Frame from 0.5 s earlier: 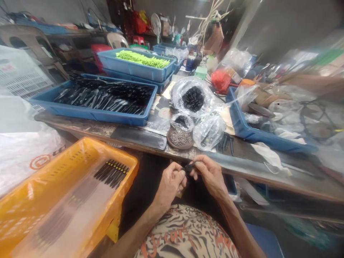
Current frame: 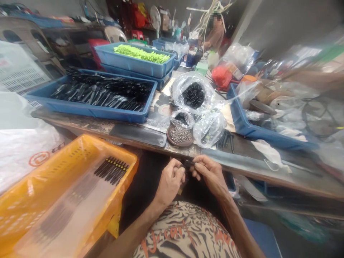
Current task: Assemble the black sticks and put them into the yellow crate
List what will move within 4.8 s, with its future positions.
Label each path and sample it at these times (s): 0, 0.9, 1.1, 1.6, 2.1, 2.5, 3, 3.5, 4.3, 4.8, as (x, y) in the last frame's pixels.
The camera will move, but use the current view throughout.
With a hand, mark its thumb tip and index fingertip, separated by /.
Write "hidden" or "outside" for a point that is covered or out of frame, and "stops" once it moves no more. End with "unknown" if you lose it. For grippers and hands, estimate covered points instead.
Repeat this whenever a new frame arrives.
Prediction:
black sticks with yellow bands: (183, 176) (186, 172) (186, 173) (188, 178) (190, 179) (190, 180) (190, 182) (190, 183) hidden hidden
small round metal tool: (189, 164) (189, 170) (189, 172) (190, 178) (193, 175) stops
left hand: (185, 168)/(183, 172) (183, 173)/(184, 176) (183, 176)/(184, 179) (185, 180)/(186, 183) (192, 182)/(188, 180) (197, 180)/(190, 177) (197, 180)/(189, 177) (197, 181)/(188, 178) (189, 182)/(192, 180) (186, 187)/(191, 182)
right hand: (195, 164)/(194, 163) (191, 171)/(193, 169) (192, 173)/(192, 171) (191, 178)/(191, 176) (197, 169)/(195, 171) (196, 167)/(194, 174) (195, 169)/(195, 177) (195, 170)/(195, 177) (198, 172)/(195, 174) (198, 173)/(196, 176)

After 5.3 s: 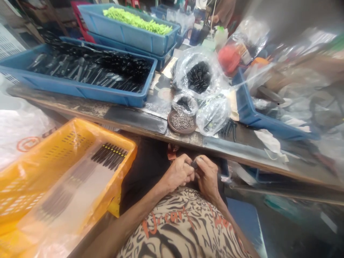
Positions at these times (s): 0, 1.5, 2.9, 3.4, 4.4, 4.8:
black sticks with yellow bands: hidden (193, 164) (180, 156) stops
left hand: (197, 169)/(192, 165) (199, 166)/(192, 164) (185, 152)/(178, 152) stops
right hand: (197, 158)/(197, 165) (197, 157)/(198, 166) (208, 131)/(205, 127) (206, 131)/(203, 129) (211, 130)/(206, 129) (210, 130)/(205, 130)

